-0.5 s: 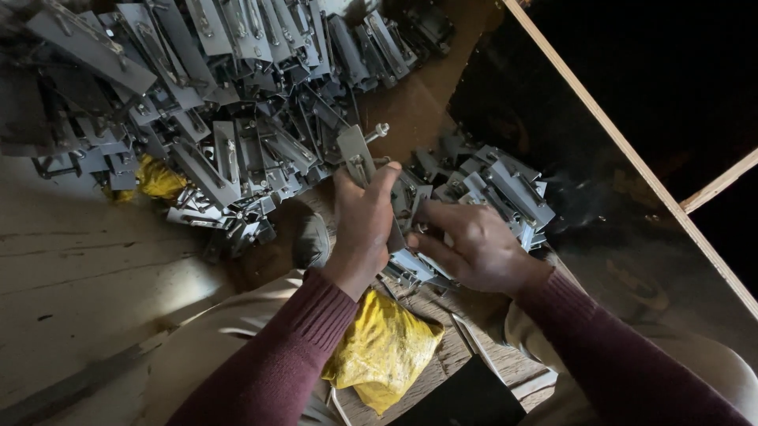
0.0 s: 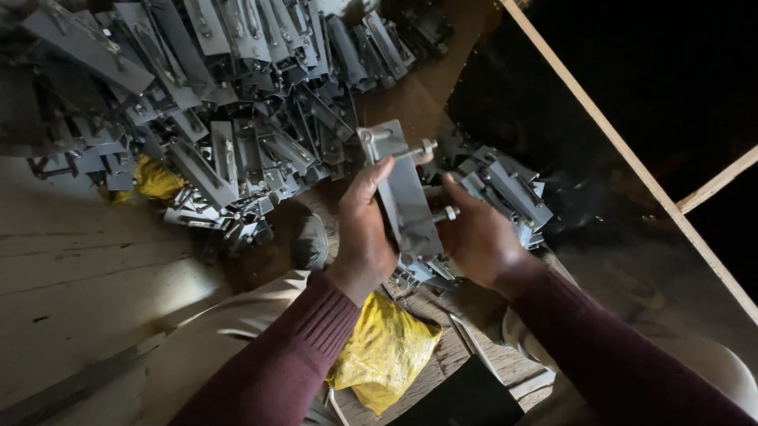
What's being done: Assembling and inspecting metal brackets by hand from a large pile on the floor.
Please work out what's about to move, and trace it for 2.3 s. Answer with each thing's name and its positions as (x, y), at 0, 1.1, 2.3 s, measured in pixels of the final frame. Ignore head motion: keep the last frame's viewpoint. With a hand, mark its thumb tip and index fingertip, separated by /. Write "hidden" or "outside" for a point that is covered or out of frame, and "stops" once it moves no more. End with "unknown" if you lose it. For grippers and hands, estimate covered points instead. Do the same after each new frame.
grey metal bracket with bolts: (402, 189) (448, 147) hidden
left hand: (384, 152)/(405, 155) (326, 142)/(337, 139) (357, 159)/(367, 142)
right hand: (444, 173)/(429, 201) (439, 139)/(439, 136) (391, 104)/(399, 75)

